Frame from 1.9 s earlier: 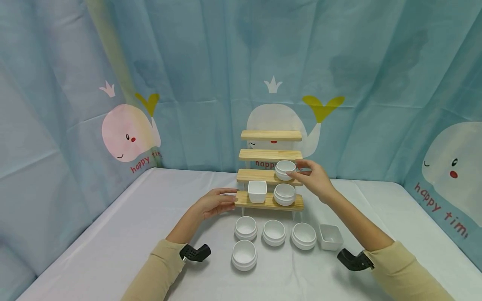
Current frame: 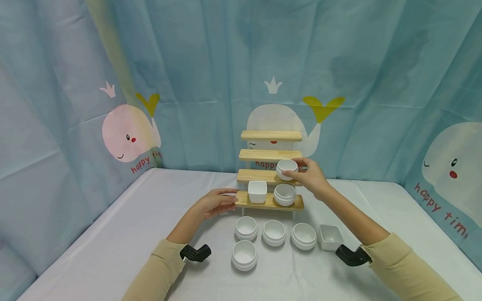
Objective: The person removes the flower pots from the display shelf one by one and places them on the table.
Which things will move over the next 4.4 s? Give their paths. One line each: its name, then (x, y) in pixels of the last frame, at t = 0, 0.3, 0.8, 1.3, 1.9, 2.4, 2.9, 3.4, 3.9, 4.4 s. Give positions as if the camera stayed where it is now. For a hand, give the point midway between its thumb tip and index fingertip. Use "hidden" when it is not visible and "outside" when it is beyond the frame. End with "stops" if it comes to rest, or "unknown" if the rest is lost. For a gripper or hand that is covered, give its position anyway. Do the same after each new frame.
round white flower pot: (287, 170) (289, 170) (292, 174) (293, 181) (290, 195) (286, 208) (284, 226) (282, 239) (279, 249) (276, 256)
right hand: (284, 166) (286, 167) (289, 171) (289, 178) (287, 193) (283, 207) (280, 227) (278, 239) (275, 248) (271, 257)

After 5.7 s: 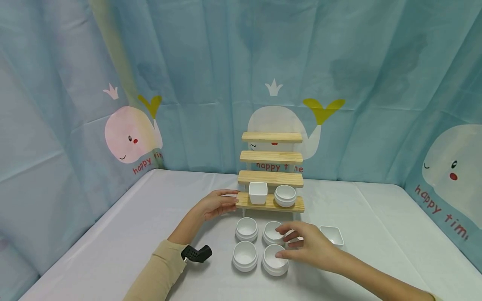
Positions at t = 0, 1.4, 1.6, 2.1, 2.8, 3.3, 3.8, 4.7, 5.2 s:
right hand: (271, 246) (263, 200) (261, 194) (258, 186) (253, 188) (252, 193) (250, 194) (250, 193) (254, 198)

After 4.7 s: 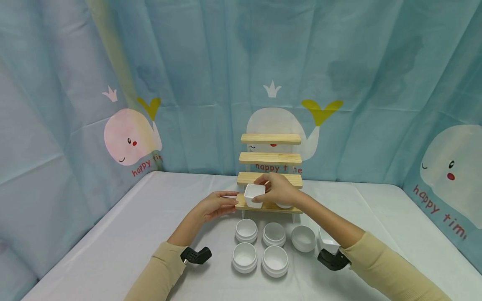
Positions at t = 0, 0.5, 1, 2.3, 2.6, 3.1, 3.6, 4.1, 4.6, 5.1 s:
square white flower pot: (255, 196) (258, 201) (270, 208) (303, 240) (306, 247) (309, 256) (309, 261) stops
right hand: (249, 194) (253, 199) (265, 207) (298, 242) (302, 247) (304, 257) (304, 261) (303, 263) (305, 251) (301, 230)

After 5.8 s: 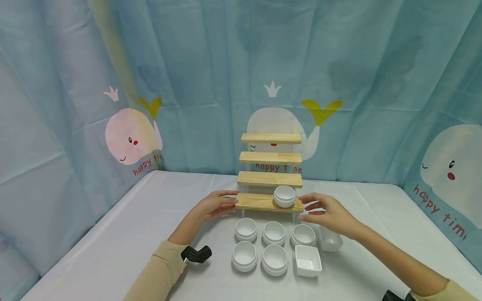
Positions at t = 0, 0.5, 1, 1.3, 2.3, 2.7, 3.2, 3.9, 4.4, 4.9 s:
round white flower pot: (285, 196) (285, 196) (284, 197) (284, 196) (287, 197) (295, 202) (303, 210) (318, 222) (327, 231) (334, 245)
right hand: (295, 210) (290, 199) (283, 196) (282, 196) (285, 198) (292, 202) (301, 210) (316, 221) (325, 231) (334, 245)

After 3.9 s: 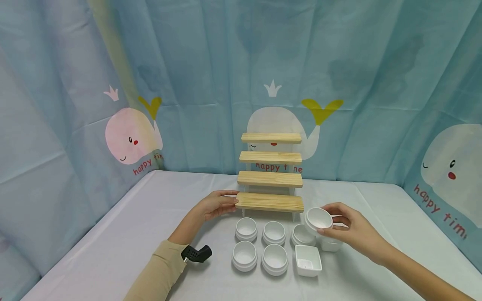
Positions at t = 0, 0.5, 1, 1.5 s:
round white flower pot: (318, 222) (328, 231) (334, 245) hidden
right hand: (316, 221) (326, 230) (334, 245) unknown

